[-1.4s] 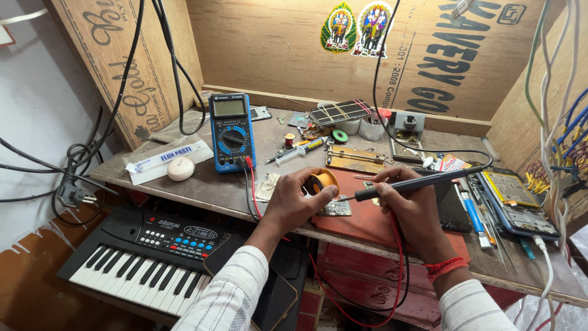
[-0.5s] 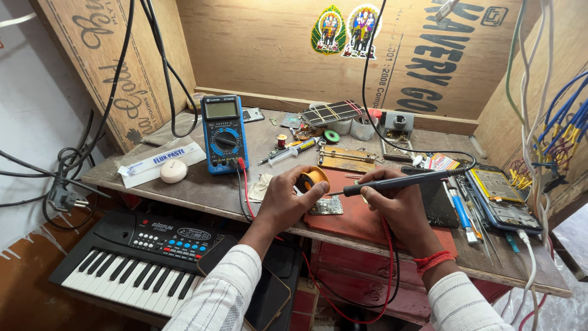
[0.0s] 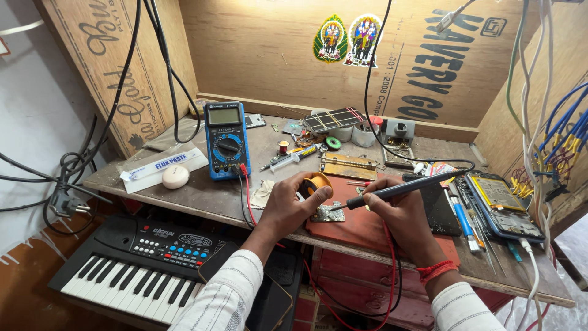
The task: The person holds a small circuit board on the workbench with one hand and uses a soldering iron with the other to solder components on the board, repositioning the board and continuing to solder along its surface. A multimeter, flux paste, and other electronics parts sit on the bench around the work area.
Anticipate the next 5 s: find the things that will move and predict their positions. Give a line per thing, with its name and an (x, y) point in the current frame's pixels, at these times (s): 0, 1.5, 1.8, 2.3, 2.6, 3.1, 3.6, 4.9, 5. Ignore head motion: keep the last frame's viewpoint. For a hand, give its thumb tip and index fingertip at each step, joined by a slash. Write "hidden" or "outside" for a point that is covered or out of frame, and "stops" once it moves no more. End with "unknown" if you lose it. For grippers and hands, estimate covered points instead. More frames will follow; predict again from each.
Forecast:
right hand: (368, 200)/(368, 196) (368, 198)/(366, 194) (366, 191)/(363, 191) (364, 203)/(361, 196) (362, 204)/(358, 198) stops

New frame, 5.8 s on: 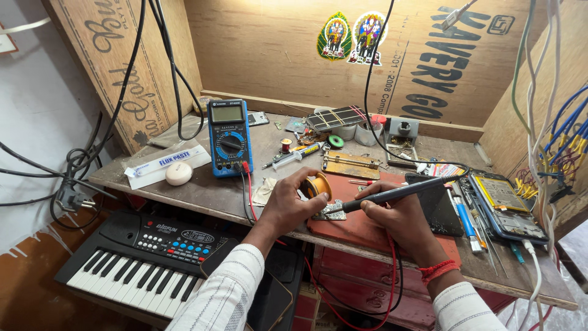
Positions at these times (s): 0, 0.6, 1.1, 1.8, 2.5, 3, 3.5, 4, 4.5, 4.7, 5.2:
left hand: (326, 198)/(322, 179) (326, 210)/(326, 177) (334, 206)/(324, 178) (332, 198)/(325, 175) (333, 202)/(321, 172) (334, 202)/(322, 173) (331, 203)/(324, 172) (324, 205)/(324, 171) stops

